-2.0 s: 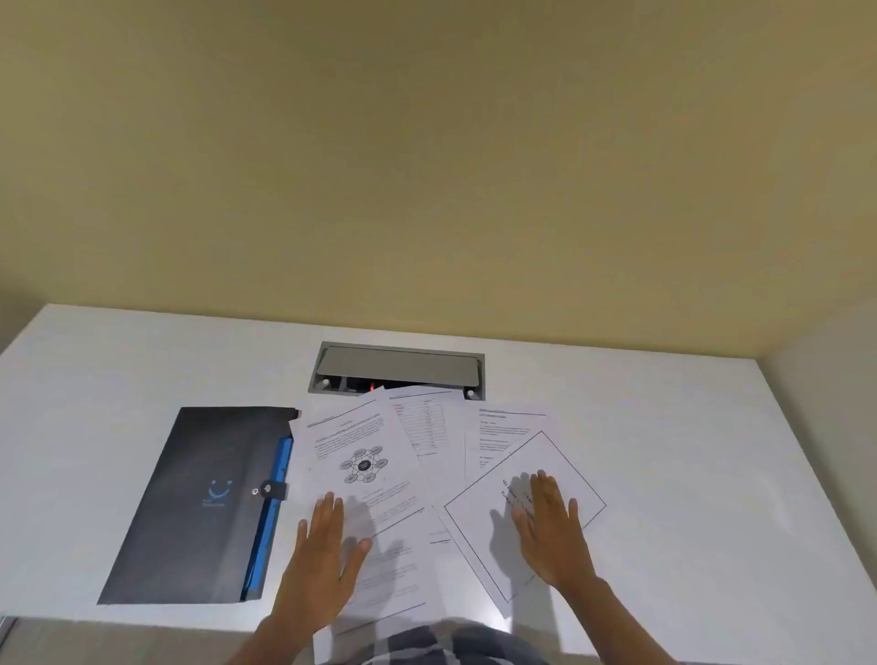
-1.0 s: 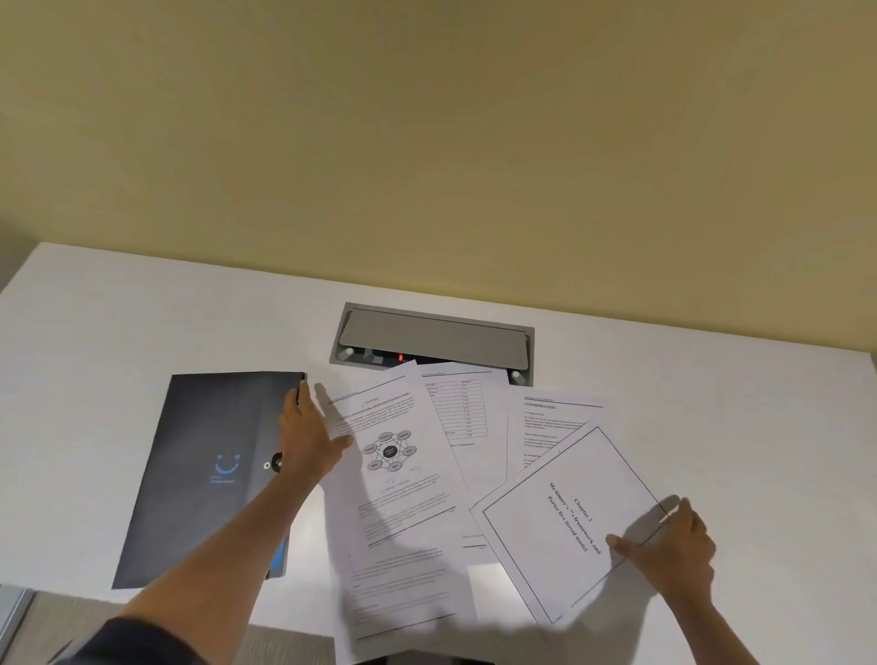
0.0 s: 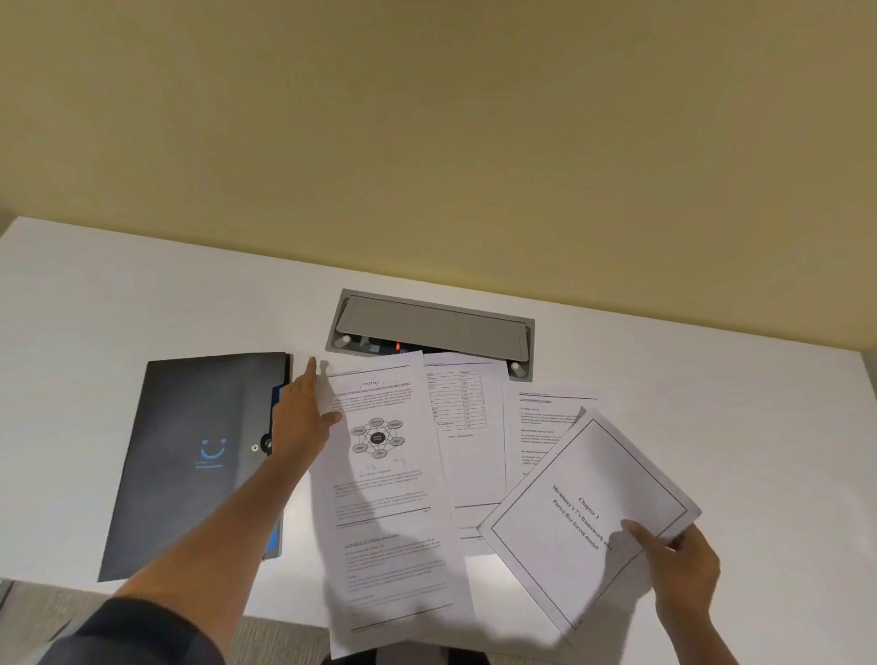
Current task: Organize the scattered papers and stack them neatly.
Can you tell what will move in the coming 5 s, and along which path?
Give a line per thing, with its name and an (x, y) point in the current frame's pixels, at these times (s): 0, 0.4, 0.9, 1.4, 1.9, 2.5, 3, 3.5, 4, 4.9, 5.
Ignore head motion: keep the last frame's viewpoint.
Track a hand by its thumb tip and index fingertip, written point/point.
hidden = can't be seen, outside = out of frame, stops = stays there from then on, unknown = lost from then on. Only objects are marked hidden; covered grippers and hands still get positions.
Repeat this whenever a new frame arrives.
bordered Chapter 3 title page: (585, 516) (582, 520) (489, 517) (431, 527) (419, 539) (426, 566) (398, 562) (406, 561) (420, 538) (454, 556) (446, 557)
sheet with circular network diagram: (378, 439) (373, 438) (376, 497) (348, 462) (343, 461) (332, 474) hidden hidden hidden hidden hidden
sheet with text paragraphs: (543, 432) (543, 432) (543, 432) (543, 432) (543, 432) (543, 432) (543, 432) (574, 488) (607, 526) (352, 532) (347, 529)
left hand: (342, 418)/(312, 364) (325, 403)/(320, 399) (320, 447)/(327, 439) (345, 486)/(357, 481) (331, 475)/(343, 470) (377, 506)/(374, 487) (339, 537)/(335, 523) (347, 539)/(344, 524) (364, 512)/(361, 496) (402, 519)/(397, 515) (394, 525)/(383, 517)
right hand: (625, 526)/(650, 540) (636, 515)/(640, 513) (545, 483)/(547, 481) (483, 481)/(485, 475) (462, 508)/(479, 462) (459, 519)/(476, 466) (564, 473)/(599, 406) (580, 483)/(603, 412) (611, 499)/(618, 486) (504, 528)/(482, 509) (505, 505)/(478, 502)

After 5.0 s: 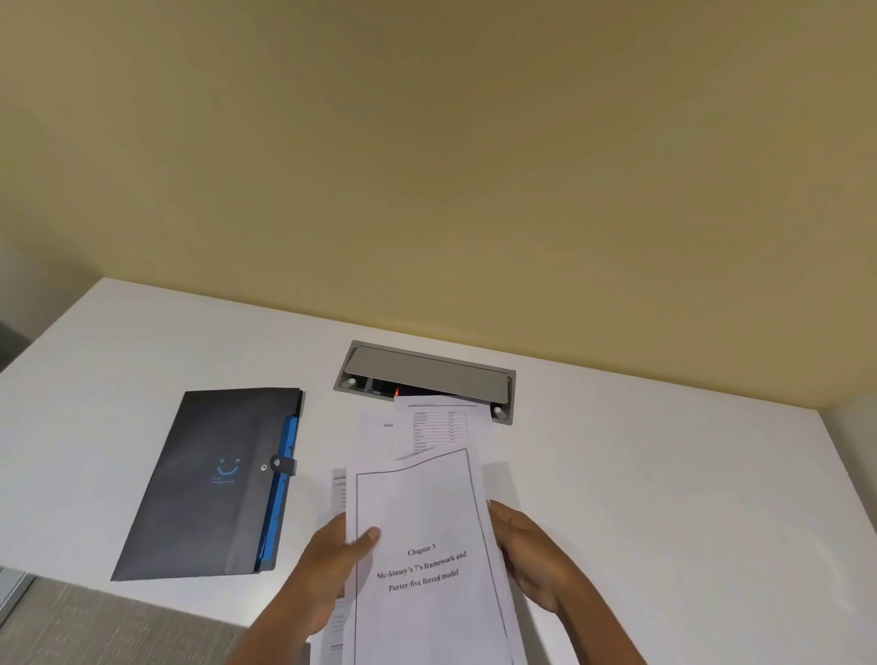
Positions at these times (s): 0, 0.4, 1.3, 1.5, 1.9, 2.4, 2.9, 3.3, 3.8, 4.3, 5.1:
bordered Chapter 3 title page: (423, 568) (359, 576) (357, 585) (352, 582) (352, 569) (362, 563) (361, 550) (365, 549) (352, 564) (275, 599) (261, 607)
sheet with printed table: (441, 431) (441, 431) (448, 471) (458, 480) (506, 479) (528, 500) (521, 516) (444, 517) hidden hidden hidden
sheet with text paragraphs: outside outside outside outside outside outside outside outside outside outside (372, 566)
left hand: (378, 524)/(369, 518) (305, 565)/(304, 557) (298, 568)/(297, 556) (294, 567)/(294, 554) (298, 558)/(300, 547) (308, 542)/(311, 537) (311, 526)/(316, 520) (311, 529)/(318, 522) (298, 549)/(305, 537) (208, 610)/(215, 591) (191, 618)/(199, 603)
right hand: (472, 506)/(451, 507) (479, 532)/(487, 462) (491, 510)/(480, 499) (508, 526)/(497, 524) (556, 543)/(548, 524) (554, 542)/(579, 538) (571, 552)/(573, 542) (475, 566)/(470, 544) (430, 542)/(413, 542) (387, 533)/(419, 452) (396, 553)/(424, 472)

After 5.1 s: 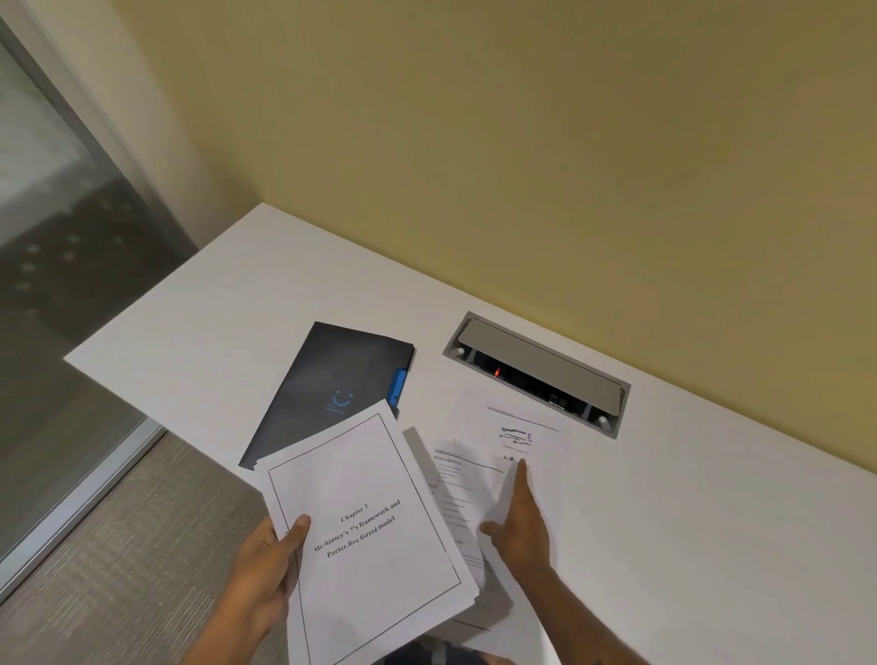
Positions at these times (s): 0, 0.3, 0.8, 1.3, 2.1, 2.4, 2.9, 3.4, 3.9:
bordered Chapter 3 title page: (360, 532) (364, 525) (394, 516) (423, 535) (361, 539) (374, 531) (396, 524) (423, 511) (447, 517)
sheet with text paragraphs: (474, 535) (481, 536) (498, 508) (518, 580) hidden hidden hidden hidden hidden
sheet with three illustrations: (508, 459) (508, 459) (508, 459) (508, 459) (508, 459) (521, 472) (524, 482) (540, 490) hidden
left hand: (306, 521)/(312, 510) (315, 512)/(322, 501) (345, 485)/(350, 469) (378, 492)/(385, 478) (309, 528)/(314, 515) (323, 519)/(328, 509) (344, 504)/(352, 495) (372, 483)/(382, 475) (397, 485)/(406, 476)
right hand: (480, 526)/(522, 459) (501, 517)/(529, 495) (515, 464)/(507, 455) (483, 475)/(470, 469) (525, 483)/(563, 420) (527, 489)/(558, 431) (547, 488)/(554, 487) (557, 470)/(548, 466) (499, 488)/(487, 479)

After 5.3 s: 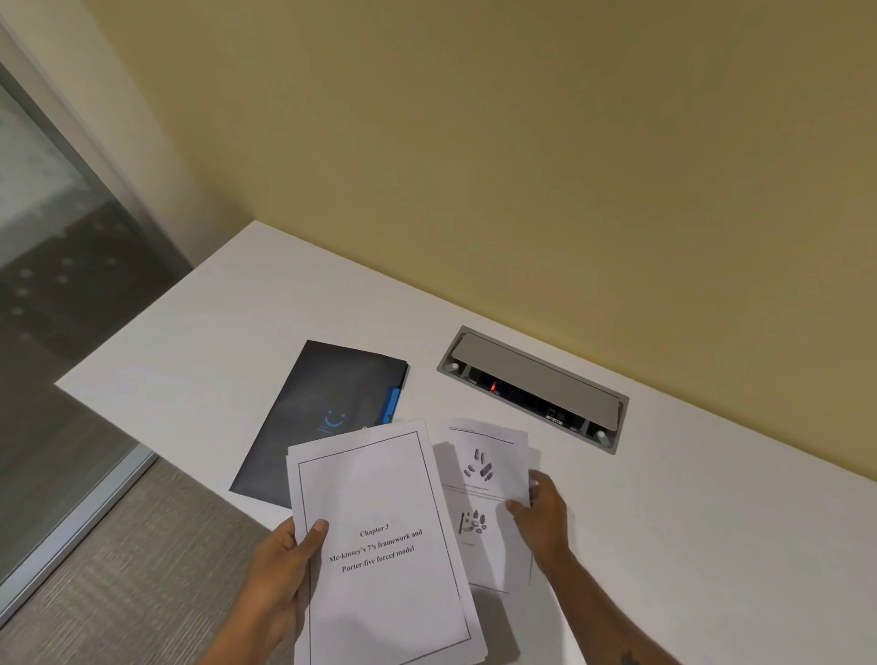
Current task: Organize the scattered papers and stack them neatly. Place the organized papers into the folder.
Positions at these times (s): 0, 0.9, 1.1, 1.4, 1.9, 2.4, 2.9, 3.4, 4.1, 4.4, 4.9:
black and blue smiley folder: (322, 422) (322, 422) (322, 422) (322, 422) (322, 422) (322, 422) (322, 422) (322, 422) (315, 417) (347, 429) (417, 456)
bordered Chapter 3 title page: (378, 548) (445, 547) (457, 545) (491, 523) (528, 487) (527, 491) (517, 499) (493, 538) (514, 560) (528, 505) (526, 448)
left hand: (324, 527)/(335, 516) (392, 505)/(397, 503) (406, 496)/(409, 493) (441, 482)/(437, 463) (479, 490)/(475, 461) (481, 494)/(474, 462) (467, 501)/(466, 474) (389, 482)/(393, 488) (355, 466)/(345, 420) (368, 464)/(373, 414) (420, 496)/(430, 445)
right hand: (509, 508)/(525, 482) (503, 510)/(486, 503) (535, 487)/(504, 492) (538, 508)/(539, 484) (559, 527)/(576, 502) (554, 528)/(569, 506) (543, 532)/(552, 516) (527, 559)/(529, 549) (541, 587)/(545, 578) (561, 537)/(568, 522) (555, 473)/(558, 464)

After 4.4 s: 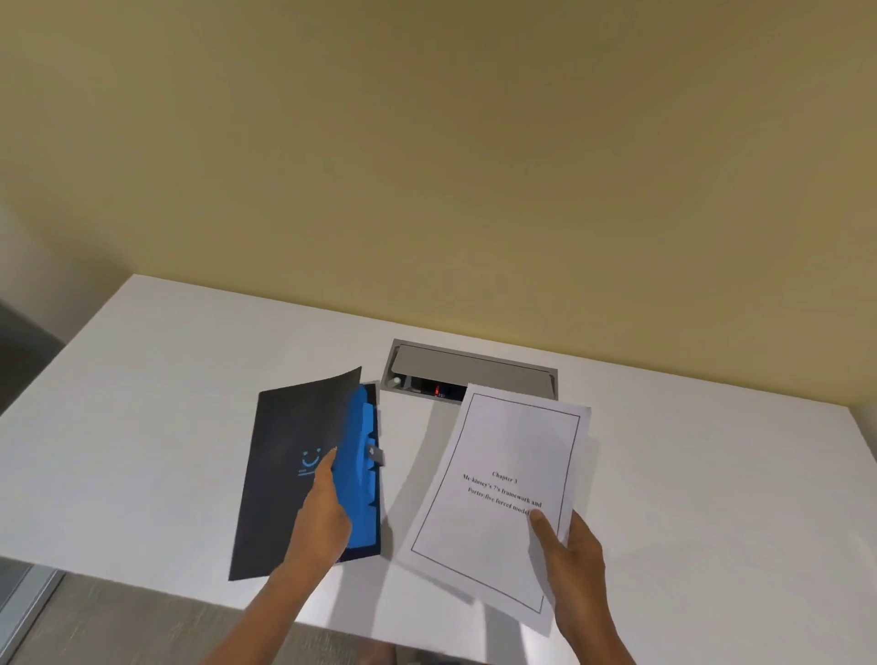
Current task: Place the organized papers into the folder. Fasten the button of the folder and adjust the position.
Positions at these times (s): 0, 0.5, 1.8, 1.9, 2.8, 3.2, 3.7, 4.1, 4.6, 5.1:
black and blue smiley folder: (304, 474) (393, 481) (437, 493) (441, 494) (423, 508) (418, 507) (415, 504) (414, 503) (419, 503) (396, 497)
bordered Chapter 3 title page: (502, 492) (490, 441) (454, 480) (455, 480) hidden hidden hidden hidden hidden hidden
left hand: (336, 503)/(330, 451) (400, 518)/(397, 465) unknown
right hand: (537, 511)/(540, 496) (520, 456)/(521, 447) (441, 486)/(445, 488) (444, 495)/(445, 503) (508, 549)/(505, 563) (477, 509)/(478, 506) (468, 504)/(472, 508) (467, 496)/(470, 495) (470, 510)/(489, 498) (460, 514)/(458, 505)

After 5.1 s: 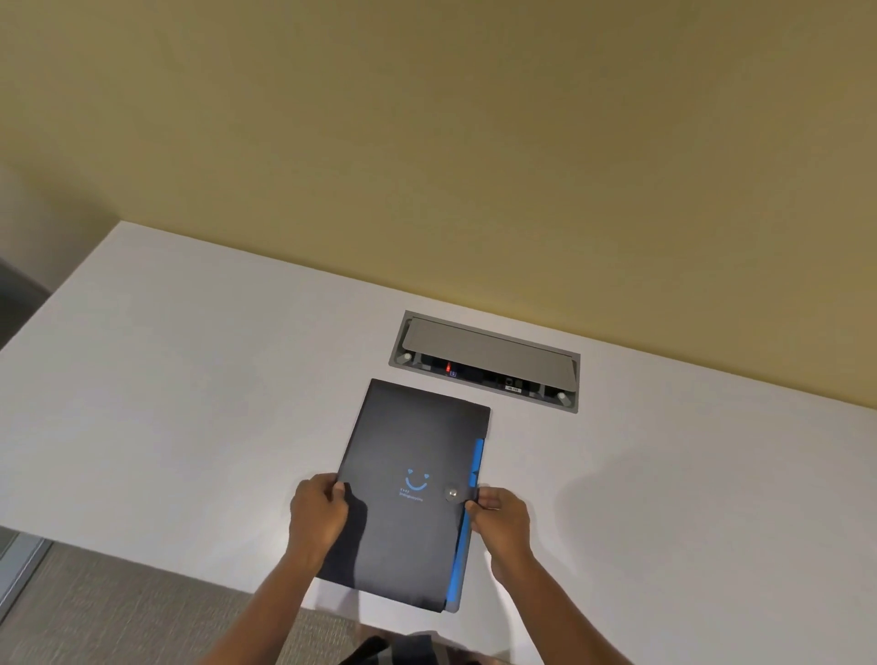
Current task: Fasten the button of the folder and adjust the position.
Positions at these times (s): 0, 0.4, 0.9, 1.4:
black and blue smiley folder: (406, 490) (317, 456) (317, 356) (322, 343)
left hand: (335, 488)/(340, 485) (243, 449)/(253, 475) (255, 334)/(265, 360) (262, 319)/(271, 349)
right hand: (471, 508)/(470, 499) (378, 463)/(381, 453) (357, 377)/(364, 368) (359, 363)/(370, 355)

